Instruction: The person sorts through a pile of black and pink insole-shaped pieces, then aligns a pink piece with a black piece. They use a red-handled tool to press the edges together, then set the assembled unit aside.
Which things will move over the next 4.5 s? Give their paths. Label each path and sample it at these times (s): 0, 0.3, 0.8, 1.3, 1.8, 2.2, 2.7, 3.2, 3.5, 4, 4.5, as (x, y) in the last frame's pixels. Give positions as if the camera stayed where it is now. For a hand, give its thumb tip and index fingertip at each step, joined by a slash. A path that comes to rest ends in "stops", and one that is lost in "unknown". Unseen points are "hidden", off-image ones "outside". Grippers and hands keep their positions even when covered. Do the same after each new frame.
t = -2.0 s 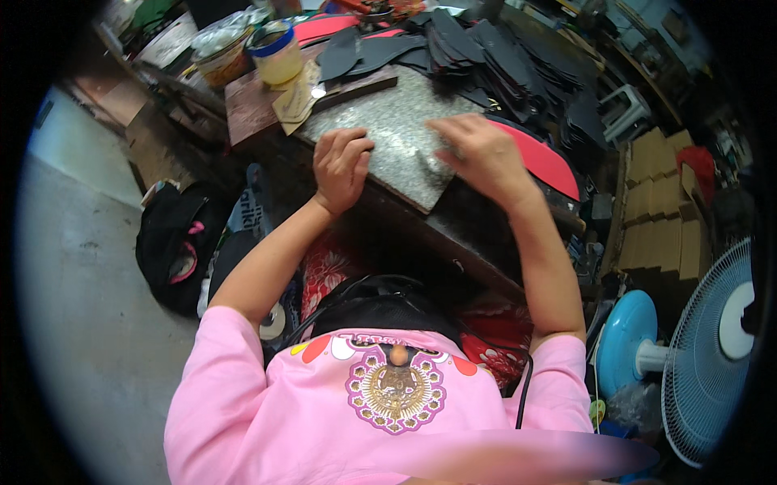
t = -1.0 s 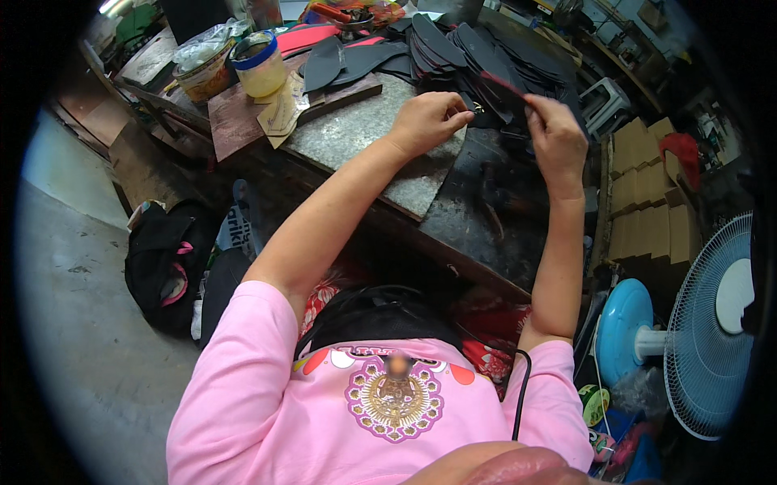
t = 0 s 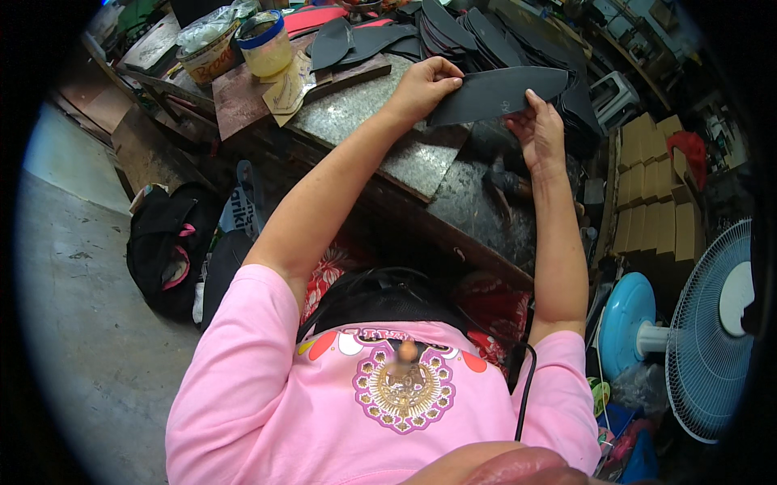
curved pink and black shoe piece: (498, 95) (499, 97) (520, 87) (481, 41) (409, 154) (394, 164) stops
left hand: (462, 81)/(461, 77) (463, 79)/(464, 76) (450, 71)/(460, 63) (421, 25)/(425, 12) (450, 114)/(453, 98) (437, 126)/(444, 112) (445, 130)/(452, 117) (444, 128)/(455, 120) (444, 128)/(454, 120) (445, 130)/(447, 119) (440, 125)/(442, 107)
right hand: (527, 89)/(520, 92) (521, 90)/(509, 95) (544, 90)/(532, 91) (580, 91)/(546, 86) (514, 99)/(505, 97) (467, 128)/(466, 116) (468, 127)/(467, 120) (472, 126)/(467, 119) (472, 127)/(468, 120) (468, 122)/(466, 117) (462, 123)/(468, 121)

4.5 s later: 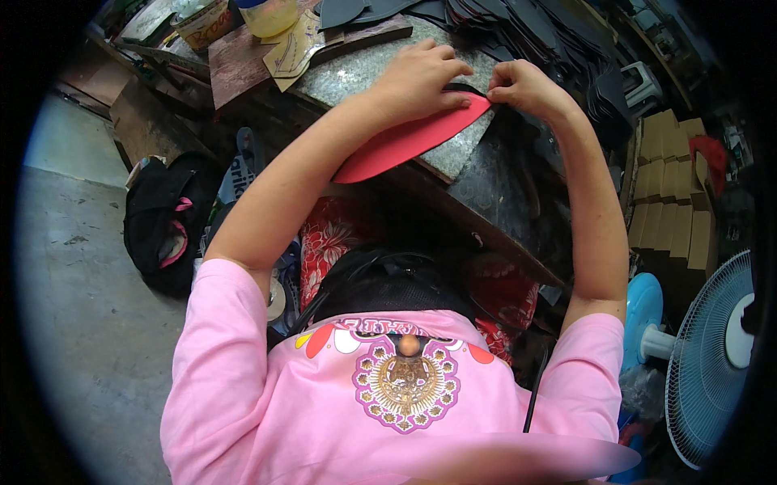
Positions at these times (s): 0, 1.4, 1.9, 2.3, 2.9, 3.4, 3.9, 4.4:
left hand: (464, 97)/(467, 77) (452, 106)/(460, 93) (453, 108)/(460, 94) (454, 106)/(461, 91) (453, 109)/(452, 90) (450, 104)/(445, 85) (448, 106)/(442, 90) (438, 97)/(440, 88)
right hand: (488, 96)/(494, 94) (477, 94)/(480, 95) (475, 92)/(478, 94) (473, 91)/(477, 93) (469, 92)/(472, 93) (469, 90)/(475, 90) (461, 91)/(469, 92) (462, 82)/(467, 81)

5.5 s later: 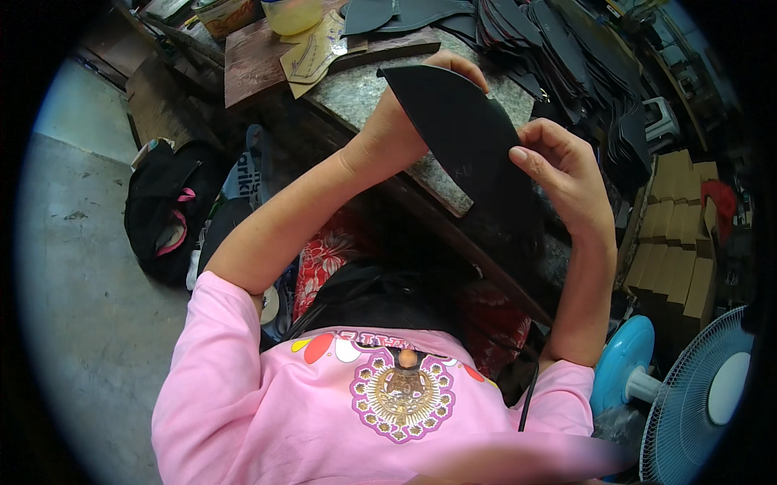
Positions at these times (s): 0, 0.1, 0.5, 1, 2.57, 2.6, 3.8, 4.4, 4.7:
curved pink and black shoe piece: (471, 139) (469, 130) (494, 125) (482, 144) (488, 157) (488, 157) (548, 121) (414, 143) (412, 143)
cobbler's hammer: (536, 218) (536, 218) (536, 218) (536, 218) (536, 218) (536, 218) (536, 218) (559, 209) (604, 146)
left hand: (474, 111)/(482, 91) (463, 100)/(473, 81) (454, 92)/(465, 81) (465, 111)/(462, 101) (475, 126)/(479, 112) (478, 127)/(483, 112) (499, 115)/(507, 101) (433, 128)/(444, 94) (428, 135)/(445, 102)
right hand: (510, 154)/(508, 139) (520, 143)/(521, 130) (543, 129)/(544, 116) (509, 135)/(515, 120) (507, 135)/(516, 127) (507, 136)/(516, 128) (574, 117)/(581, 114) (566, 233)/(580, 204) (586, 187)/(590, 157)

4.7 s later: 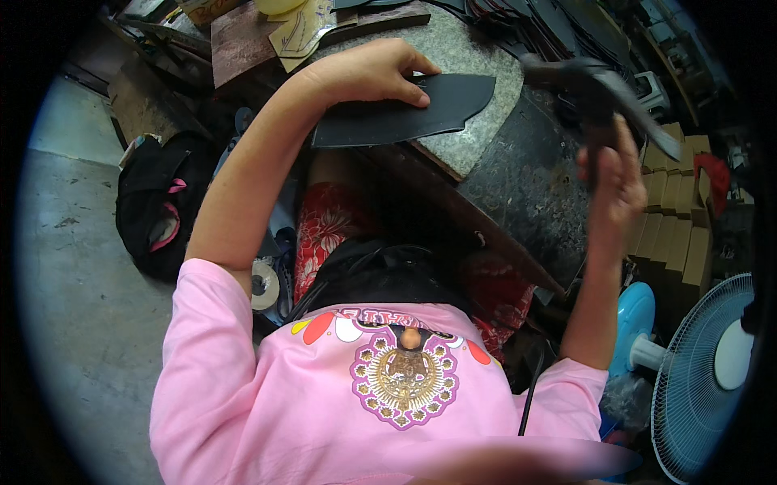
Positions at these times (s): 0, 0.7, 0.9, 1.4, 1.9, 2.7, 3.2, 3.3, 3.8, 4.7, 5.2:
curved pink and black shoe piece: (407, 113) (397, 112) (397, 113) (398, 113) (396, 114) (445, 131) (626, 60) (689, 62) outside hidden hidden
cobbler's hammer: (600, 109) (568, 95) (537, 100) (535, 117) (569, 110) (559, 165) stops
left hand: (422, 104)/(437, 72) (417, 106)/(437, 77) (419, 106)/(436, 78) (419, 104)/(438, 78) (424, 104)/(437, 74) (460, 124)/(498, 97) (452, 49)/(453, 25) (452, 73)/(454, 49) (459, 87)/(444, 70) (449, 75)/(443, 58) (446, 73)/(435, 64)
right hand: (585, 149)/(586, 121) (580, 117)/(583, 92) (557, 118)/(560, 98) (552, 142)/(557, 116) (575, 146)/(581, 111) (564, 171)/(583, 135) (661, 142)/(671, 119) (699, 133)/(709, 112) (645, 24)/(653, 16) (492, 114)/(498, 90) (493, 112)/(498, 91)

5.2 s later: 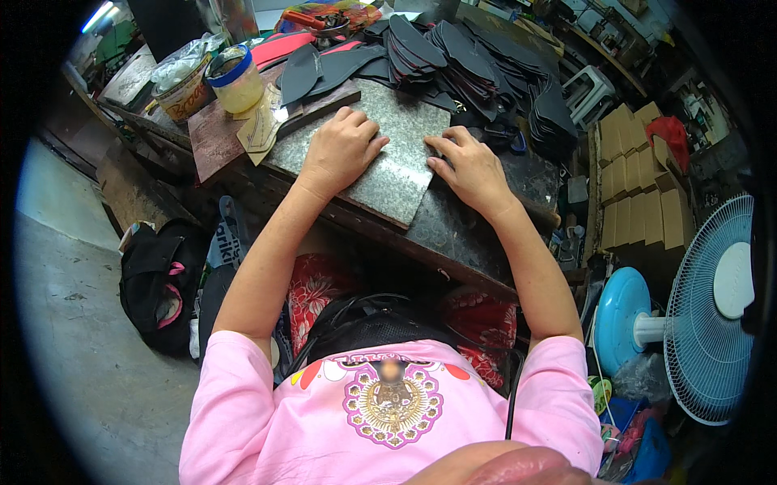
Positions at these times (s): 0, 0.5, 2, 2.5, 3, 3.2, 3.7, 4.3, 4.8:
glue jar with blue rim: (236, 81) (236, 81) (236, 81) (234, 83) (213, 86) stops
tan paper patterns: (261, 126) (261, 126) (261, 126) (261, 126) (261, 126) (259, 120) (255, 106) (251, 103) (252, 114)
left hand: (383, 139)/(373, 133) (384, 140)/(372, 134) (305, 60)/(286, 18) (257, 72)/(248, 39) (260, 66)/(227, 26) (299, 94)/(283, 51) (264, 133)/(263, 118) (276, 138)/(268, 121) (312, 107)/(306, 91)

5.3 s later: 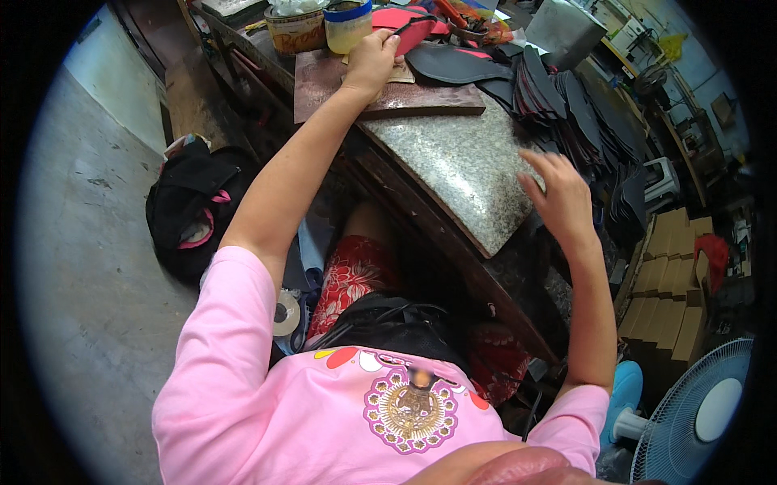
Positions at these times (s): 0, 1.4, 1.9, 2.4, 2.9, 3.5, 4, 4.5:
small black and pink shoe piece: (413, 33) (443, 64) (443, 64) (443, 64) (443, 64) (443, 64) hidden hidden
pear-shaped black and pink shoe piece: (452, 64) (490, 171) (477, 191) (495, 224) (611, 237) (482, 47) (485, 79) (486, 113)
pear-shaped pink piece with black border: (474, 53) (474, 119) (474, 109) (455, 156) (379, 122) (368, 150) (463, 151) (551, 184)
left hand: (398, 37)/(401, 39) (457, 85)/(434, 75) (456, 144)/(462, 140) (467, 108)/(466, 125) (342, 52)/(352, 59) (370, 112)/(373, 83) (458, 103)/(456, 39) (475, 210)/(498, 204)
right hand: (520, 176)/(525, 154) (512, 211)/(504, 192) (532, 197)/(521, 172) (564, 211)/(559, 207) (673, 231)/(676, 223) (495, 86)/(486, 65) (526, 179)/(471, 218) (617, 229)/(528, 179)

